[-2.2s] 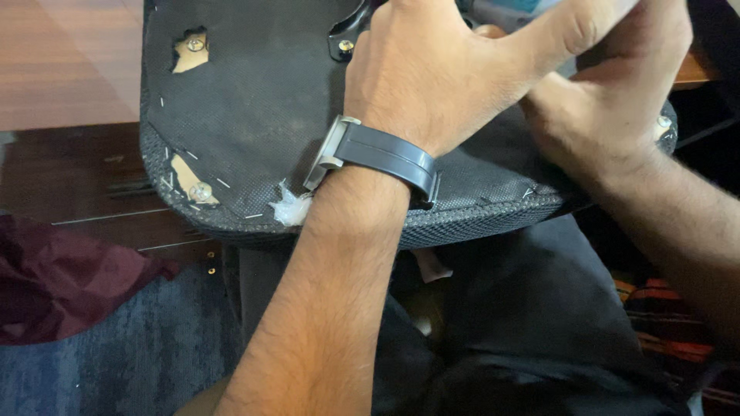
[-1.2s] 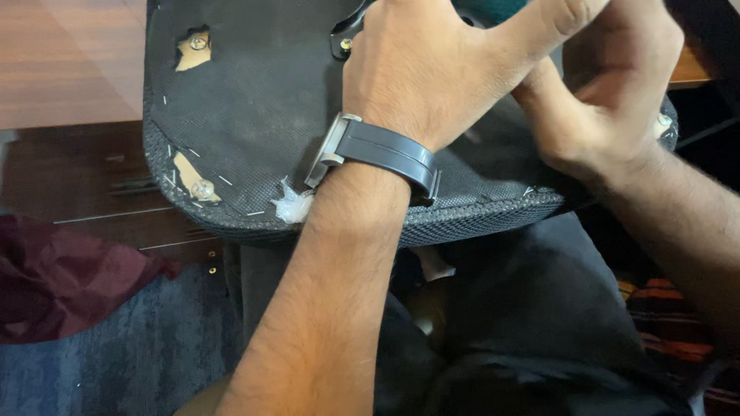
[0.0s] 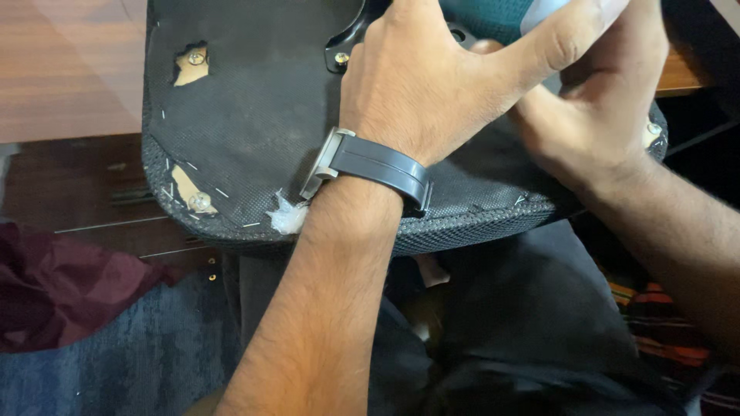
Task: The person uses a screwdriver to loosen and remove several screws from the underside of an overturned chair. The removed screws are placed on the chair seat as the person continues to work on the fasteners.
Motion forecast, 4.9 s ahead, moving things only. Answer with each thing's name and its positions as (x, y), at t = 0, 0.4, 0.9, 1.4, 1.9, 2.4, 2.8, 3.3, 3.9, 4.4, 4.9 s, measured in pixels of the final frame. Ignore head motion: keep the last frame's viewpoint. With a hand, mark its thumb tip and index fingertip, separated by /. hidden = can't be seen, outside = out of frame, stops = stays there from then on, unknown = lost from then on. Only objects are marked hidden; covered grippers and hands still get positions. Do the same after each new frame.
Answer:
left hand: (616, 16)/outside (615, 16)/outside (613, 25)/outside (611, 40)/(473, 7) (619, 16)/outside (610, 11)/outside (605, 20)/outside (607, 21)/outside (614, 20)/outside (599, 25)/outside (595, 23)/outside
right hand: (496, 65)/(540, 16) (508, 66)/outside (509, 72)/(530, 31) (491, 68)/(554, 14) (504, 67)/(543, 21) (511, 62)/(549, 14) (516, 63)/(545, 11) (505, 63)/(532, 37) (502, 61)/(537, 27) (505, 63)/(526, 31) (502, 74)/(535, 34)

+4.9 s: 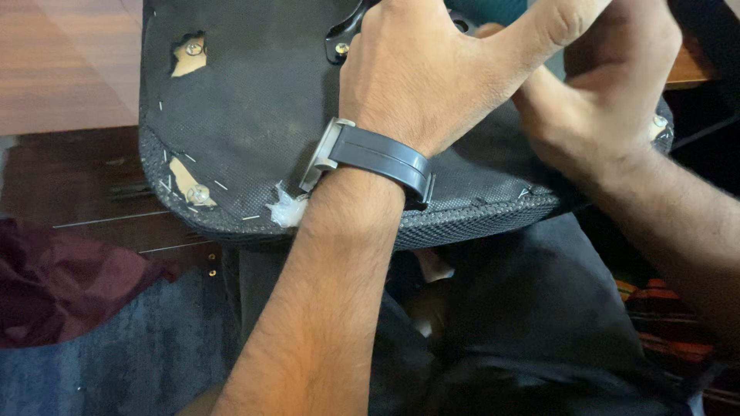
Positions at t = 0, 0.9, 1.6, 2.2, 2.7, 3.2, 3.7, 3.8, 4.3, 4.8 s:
teal and grey screwdriver: (491, 10) (507, 16) (501, 13) (504, 16) (498, 9) (481, 1) (523, 25) (515, 28) (497, 30) (494, 22)
left hand: (607, 11)/outside (620, 28)/(480, 7) (612, 26)/(473, 7) (627, 19)/outside (626, 10)/outside (619, 2)/outside (608, 26)/(490, 58) (591, 40)/(490, 72) (612, 29)/(513, 28) (619, 27)/(500, 24)
right hand: (509, 67)/(543, 26) (495, 65)/(531, 34) (502, 63)/(542, 45) (506, 63)/(547, 24) (502, 60)/(540, 33) (493, 70)/outside (502, 67)/(535, 37) (502, 68)/(535, 46) (500, 62)/(533, 34) (503, 60)/(531, 38)

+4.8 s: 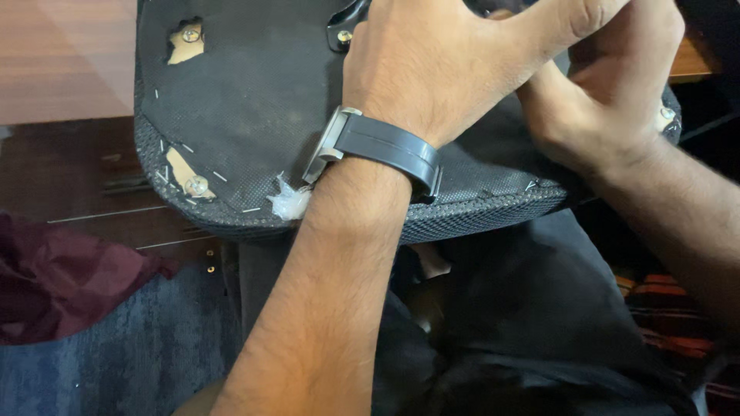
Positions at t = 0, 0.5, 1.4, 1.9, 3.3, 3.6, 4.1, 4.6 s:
teal and grey screwdriver: (503, 5) (516, 1) (504, 6) (512, 5) (518, 9) (541, 9) (546, 1) outside
left hand: (640, 3)/(508, 8) (648, 0)/outside (639, 9)/outside outside/(517, 11) (623, 29)/(512, 21) (685, 25)/outside (638, 16)/(510, 23) outside
right hand: (510, 46)/(540, 22) (512, 47)/(556, 20) (518, 52)/(561, 27) (514, 47)/(554, 25) (521, 41)/(546, 31) (526, 38)/(549, 30) (527, 26)/(547, 24) (529, 22)/outside

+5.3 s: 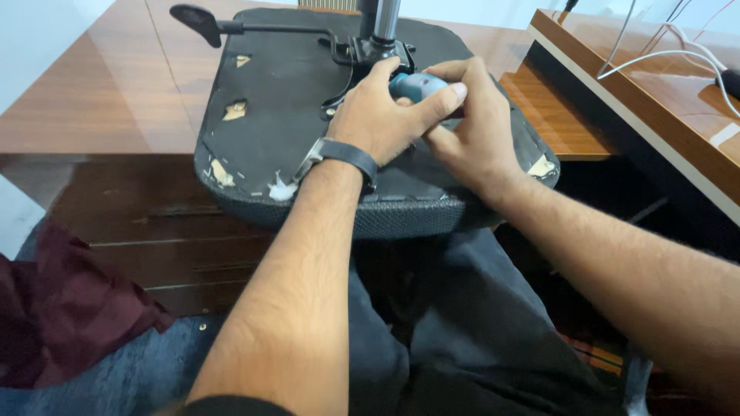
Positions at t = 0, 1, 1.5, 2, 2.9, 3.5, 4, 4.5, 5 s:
teal and grey screwdriver: (414, 88) (403, 93) (428, 100) (417, 103) (426, 95) (420, 91) (411, 90) (434, 70) (440, 95)
left hand: (458, 100)/(408, 70) (448, 104)/(409, 84) (465, 105)/(413, 82) (458, 110)/(399, 79) (457, 111)/(406, 79) (456, 107)/(406, 68) (449, 90)/(394, 70) (437, 71)/(436, 75) (390, 95)/(394, 63)
right hand: (411, 108)/(436, 72) (412, 119)/(415, 78) (428, 124)/(435, 80) (409, 122)/(437, 92) (431, 133)/(442, 87) (420, 116)/(429, 72) (403, 114)/(424, 73) (401, 91)/(408, 72) (400, 102)/(417, 81)

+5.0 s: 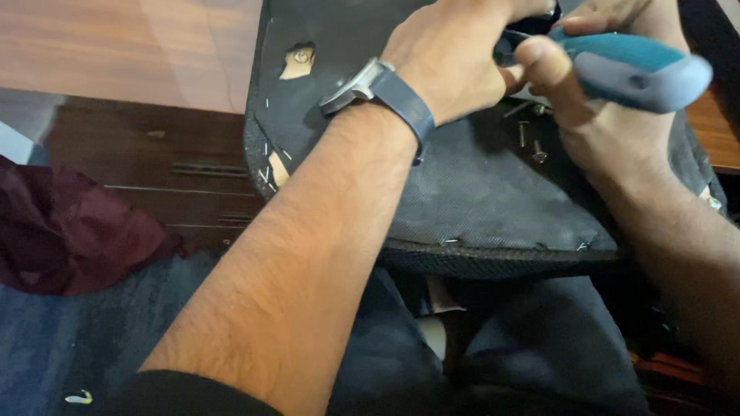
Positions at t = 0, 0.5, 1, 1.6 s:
teal and grey screwdriver: (613, 69) (580, 63) (580, 69) (575, 67)
left hand: (519, 57)/(539, 7) (520, 41)/(533, 24) (544, 53)/(542, 32) (531, 62)/(527, 40)
right hand: (541, 75)/(575, 42) (558, 107)/(597, 41) (524, 52)/(584, 25) (497, 86)/(550, 59)

